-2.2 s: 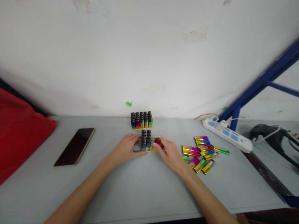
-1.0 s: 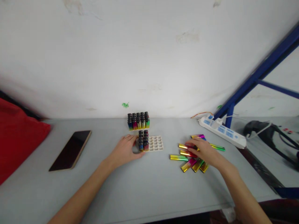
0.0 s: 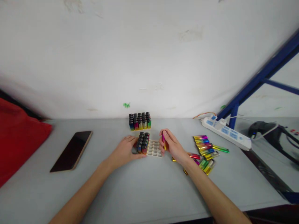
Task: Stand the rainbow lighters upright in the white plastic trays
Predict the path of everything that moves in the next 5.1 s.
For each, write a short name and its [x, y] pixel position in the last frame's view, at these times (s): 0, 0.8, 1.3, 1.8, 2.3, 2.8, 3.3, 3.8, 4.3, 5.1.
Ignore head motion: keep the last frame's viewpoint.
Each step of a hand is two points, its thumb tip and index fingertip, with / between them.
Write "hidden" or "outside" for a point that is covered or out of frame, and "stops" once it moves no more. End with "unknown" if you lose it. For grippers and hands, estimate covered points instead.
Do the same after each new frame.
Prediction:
pink and gold lighter: [164, 141] [166, 141] [160, 140] [152, 138] stops
pink and gold lighter: [200, 137] [200, 137] [200, 137] [200, 137] [199, 139] [198, 137] [178, 129] [165, 139] [162, 139] [153, 140]
right hand: [163, 131]/[160, 135] [159, 139]/[164, 147] [156, 136]/[160, 143] [152, 141]/[153, 141] [193, 135]/[188, 133] [199, 138]/[196, 137] [179, 123]/[176, 127] [158, 135]/[163, 146] [157, 137]/[158, 144] [151, 142]/[154, 144]

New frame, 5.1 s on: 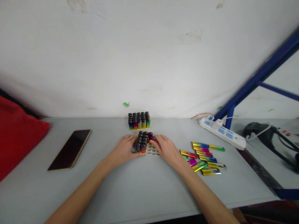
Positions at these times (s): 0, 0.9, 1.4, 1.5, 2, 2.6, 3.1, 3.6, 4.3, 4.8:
red and gold lighter: [189, 154] [188, 153] [186, 142] [181, 139] [157, 140] [163, 138] [165, 140] [158, 145] [150, 142] [150, 142]
green and gold lighter: [185, 159] [185, 159] [185, 159] [185, 159] [185, 159] [185, 159] [185, 159] [185, 159] [180, 152] [179, 150]
right hand: [150, 141]/[152, 143] [182, 147]/[180, 146] [187, 143]/[186, 142] [182, 139]/[181, 139] [155, 137]/[156, 137] [161, 132]/[159, 137] [159, 138]/[163, 146] [154, 141]/[158, 148] [161, 148]/[162, 151] [182, 151]/[182, 150]

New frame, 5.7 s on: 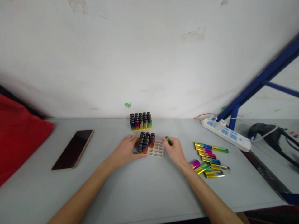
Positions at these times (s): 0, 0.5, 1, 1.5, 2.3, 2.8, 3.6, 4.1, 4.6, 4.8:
green and gold lighter: [169, 141] [165, 141] [155, 148] [151, 147] [151, 147] [151, 147] [151, 147] [151, 147] hidden hidden
pink and gold lighter: [194, 164] [194, 164] [194, 164] [194, 164] [185, 151] [168, 133] [167, 137] [155, 150] [151, 148] [150, 150]
right hand: [161, 138]/[168, 147] [160, 140]/[161, 146] [151, 148]/[153, 150] [174, 154]/[172, 154] [183, 149]/[182, 147] [164, 129]/[162, 133] [161, 137]/[163, 144] [151, 152]/[152, 152] [147, 153]/[153, 152] [152, 153]/[157, 154]

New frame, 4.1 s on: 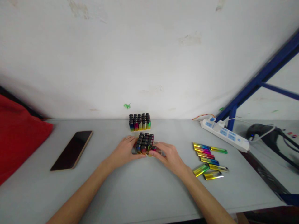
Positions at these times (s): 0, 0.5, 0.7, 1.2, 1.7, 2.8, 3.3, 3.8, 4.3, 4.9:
blue and gold lighter: [201, 146] [201, 146] [201, 146] [202, 146] [186, 141] [170, 141] [167, 141] [160, 139] [156, 138] [156, 138]
green and gold lighter: [219, 150] [219, 150] [219, 150] [216, 146] [213, 142] [211, 145] [211, 145] [211, 145] [211, 145] [205, 138]
pink and gold lighter: [202, 150] [202, 150] [202, 150] [202, 150] [202, 150] [202, 150] [202, 150] [202, 150] [202, 150] [189, 147]
green and gold lighter: [201, 170] [201, 170] [201, 170] [201, 170] [201, 170] [201, 170] [201, 170] [201, 170] [201, 170] [191, 161]
silver and gold lighter: [214, 175] [214, 175] [214, 175] [214, 175] [214, 175] [214, 175] [214, 175] [214, 175] [214, 175] [199, 167]
right hand: [150, 152]/[151, 153] [146, 153]/[151, 153] [150, 153]/[156, 154] [207, 148]/[204, 144] [190, 143]/[189, 141] [163, 138]/[166, 146] [161, 140]/[162, 146] [159, 139]/[159, 142] [160, 146]/[161, 137] [187, 154]/[187, 142]

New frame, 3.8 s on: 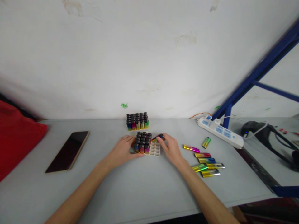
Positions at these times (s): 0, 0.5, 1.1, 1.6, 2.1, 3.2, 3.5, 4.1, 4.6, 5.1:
green and gold lighter: [206, 142] [206, 142] [202, 136] [182, 137] [175, 126] [162, 141] [157, 140] [155, 140] stops
pink and gold lighter: [192, 149] [192, 149] [185, 144] [170, 145] [170, 145] hidden hidden [169, 145] [169, 139] [172, 135]
green and gold lighter: [199, 168] [199, 168] [189, 159] [174, 158] stops
silver and gold lighter: [210, 173] [210, 173] [196, 164] [190, 163] stops
right hand: [157, 138]/[157, 141] [158, 145]/[158, 136] [185, 152]/[184, 140] [184, 131]/[183, 128] [172, 124]/[173, 127] [160, 136]/[161, 142] [156, 140]/[159, 145] [167, 141]/[167, 140] [170, 140]/[169, 140] [174, 128]/[169, 133]

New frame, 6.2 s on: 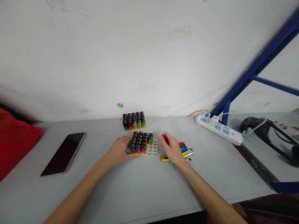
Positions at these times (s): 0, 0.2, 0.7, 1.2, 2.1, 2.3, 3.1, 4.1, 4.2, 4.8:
pink and gold lighter: [165, 139] [161, 139] [154, 142] [151, 142] stops
silver and gold lighter: [187, 153] [187, 153] [187, 153] [187, 153] [188, 150] [187, 136] hidden [156, 146] [153, 147] [150, 147]
right hand: [159, 136]/[163, 143] [158, 137]/[160, 144] [150, 143]/[155, 146] [151, 145]/[156, 144] [190, 151]/[190, 149] [189, 135]/[188, 128] unknown

